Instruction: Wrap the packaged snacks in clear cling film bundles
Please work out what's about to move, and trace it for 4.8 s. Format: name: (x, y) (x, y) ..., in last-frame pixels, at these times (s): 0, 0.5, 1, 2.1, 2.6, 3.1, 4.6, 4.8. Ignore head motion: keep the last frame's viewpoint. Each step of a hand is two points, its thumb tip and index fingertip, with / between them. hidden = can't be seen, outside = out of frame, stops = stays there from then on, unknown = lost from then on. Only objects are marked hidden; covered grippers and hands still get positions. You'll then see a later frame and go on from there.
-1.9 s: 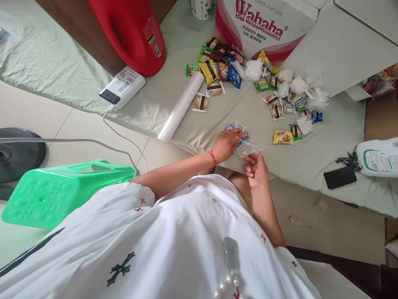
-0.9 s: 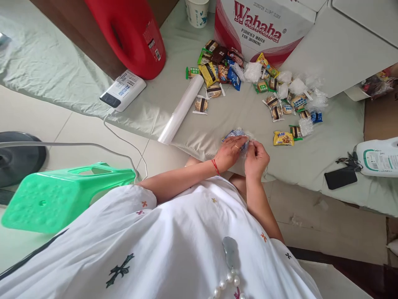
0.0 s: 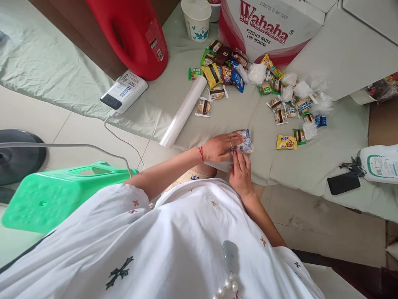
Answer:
film-wrapped blue and yellow snack bundle: (243, 141) (241, 138) (241, 137) (253, 147) (306, 180) hidden hidden hidden
cling film roll: (183, 111) (183, 111) (183, 111) (183, 111) (183, 111) (183, 111) (213, 136) (219, 137)
left hand: (234, 155)/(245, 143) (234, 158)/(244, 138) (238, 142)/(240, 128) (253, 142)/(252, 144) (215, 145)/(218, 143) (201, 147)/(204, 144) (214, 151)/(204, 148) (220, 155)/(207, 149)
right hand: (234, 166)/(230, 152) (237, 151)/(242, 135) (242, 152)/(257, 133) (253, 155)/(255, 149) (312, 173)/(314, 175) (381, 110)/(381, 118) (228, 128)/(224, 127) (222, 132)/(222, 128)

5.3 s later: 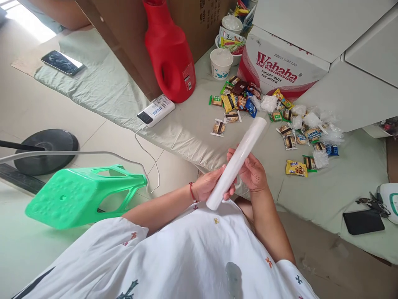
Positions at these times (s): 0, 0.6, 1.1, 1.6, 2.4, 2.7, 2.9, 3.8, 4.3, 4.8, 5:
cling film roll: (236, 163) (240, 156) (237, 158) (246, 160) (239, 163) (240, 162) (241, 163) stops
left hand: (228, 165)/(236, 183) (230, 172)/(222, 171) (229, 175)/(226, 170) (236, 184)/(230, 178) (236, 182)/(226, 177) (236, 182)/(226, 176) (238, 183)/(227, 179) (238, 187)/(227, 181) (236, 186)/(225, 180) (231, 176)/(226, 182) (234, 177)/(228, 180)
right hand: (246, 157)/(239, 150) (275, 141)/(260, 154) (266, 141)/(261, 150) (273, 145)/(266, 153) (256, 153)/(255, 161) unknown

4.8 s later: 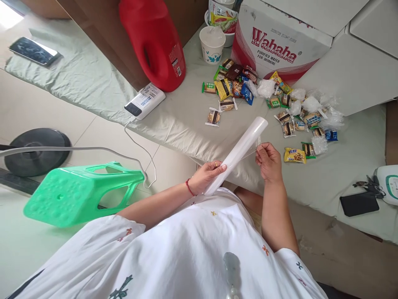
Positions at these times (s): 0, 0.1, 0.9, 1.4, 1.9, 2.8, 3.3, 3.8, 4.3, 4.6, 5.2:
cling film roll: (236, 155) (237, 155) (233, 157) (237, 152) (238, 156) (230, 154) (245, 161) (247, 159) (215, 147) (194, 136) (196, 134)
clear cling film sheet: hidden hidden hidden hidden hidden (238, 135) (272, 159) (309, 171) (273, 159) (239, 146) (239, 141)
left hand: (228, 166)/(223, 172) (230, 167)/(225, 170) (231, 164)/(225, 169) (234, 170)/(222, 168) (234, 171)/(223, 171) (224, 160)/(234, 165) (219, 147)/(236, 153) (250, 160)/(250, 154) (226, 147)/(218, 142) (201, 139)/(197, 133) (208, 131)/(211, 122)
right hand: (258, 146)/(259, 150) (260, 144)/(261, 148) (242, 159)/(244, 168) (237, 168)/(236, 169) (241, 169)/(241, 171) (237, 154)/(236, 162) (316, 151)/(307, 154) unknown

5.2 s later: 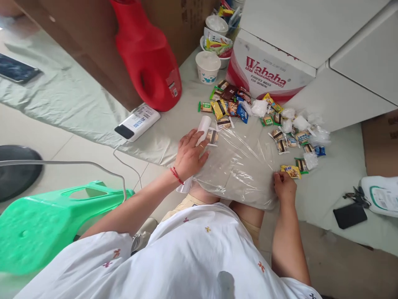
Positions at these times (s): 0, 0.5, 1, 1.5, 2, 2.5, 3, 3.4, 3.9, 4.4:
clear cling film sheet: (239, 164) (248, 168) stops
yellow snack packet: (290, 171) (297, 169) (314, 170) (249, 160) (252, 168) stops
clear cracker packet with dark stripe: (282, 145) (282, 145) (282, 145) (282, 145) (282, 145) (293, 152) (249, 163) stops
clear cracker packet with dark stripe: (277, 135) (277, 135) (277, 135) (277, 135) (277, 135) (277, 135) (277, 135) (278, 133) (251, 162) (254, 162)
left hand: (207, 153)/(210, 143) (245, 200)/(249, 188) (241, 204)/(256, 195) (241, 205)/(253, 196) (239, 206)/(248, 202) (236, 205)/(250, 201) (236, 205)/(250, 202) (238, 205)/(251, 201) (238, 204)/(250, 202) (225, 183)/(222, 184)
right hand: (276, 172)/(275, 177) (288, 167)/(303, 170) (309, 169)/(318, 164) (246, 163)/(253, 154) (265, 153)/(268, 151) (284, 149)/(290, 151) (259, 155)/(270, 153) (274, 133)/(288, 132) (247, 166)/(255, 157) (229, 166)/(233, 153)

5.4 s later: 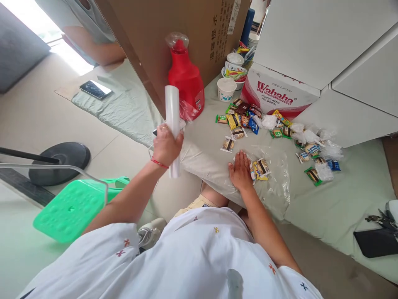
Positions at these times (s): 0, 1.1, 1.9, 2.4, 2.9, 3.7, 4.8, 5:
cling film roll: (173, 131) (207, 145) stops
clear cling film sheet: (264, 174) (267, 174) (280, 177) (279, 174) (276, 172) (275, 172) (275, 174) (273, 175)
clear cracker packet with dark stripe: (257, 170) hidden (258, 180) (262, 180) (262, 180) (268, 182) hidden hidden
left hand: (188, 138)/(178, 132) (253, 147)/(247, 148) (255, 156)/(248, 155) (260, 151)/(253, 153) (249, 163)/(242, 162) (267, 182)/(267, 185) (257, 157)/(244, 148) (255, 161)/(250, 156)
right hand: (231, 163)/(237, 153) (249, 170)/(244, 166) (274, 196)/(272, 186) (285, 191)/(281, 194) (285, 191)/(282, 193) (296, 186)/(296, 186) (261, 184)/(252, 179) (262, 186)/(254, 181)

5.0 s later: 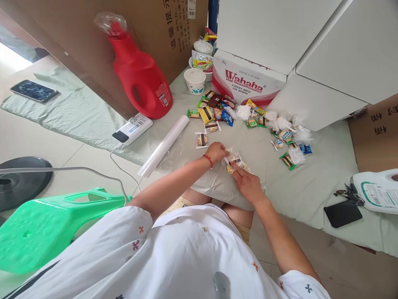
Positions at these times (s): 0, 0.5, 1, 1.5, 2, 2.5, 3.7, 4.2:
clear cling film sheet: (239, 167) (240, 168) (242, 172) (238, 170) (239, 168) (239, 171) (290, 196) hidden
left hand: (230, 154)/(226, 150) (238, 166)/(238, 165) (235, 168)/(239, 166) (239, 178)/(242, 171) (239, 170)/(240, 173) (237, 168)/(238, 169) (234, 176)/(236, 172) (203, 169)/(204, 167)
right hand: (239, 178)/(231, 174) (247, 185)/(241, 175) (249, 181)/(249, 185) (243, 168)/(244, 165) (245, 172)/(243, 164) (245, 181)/(238, 168) (291, 196)/(298, 195) (354, 138)/(346, 141)

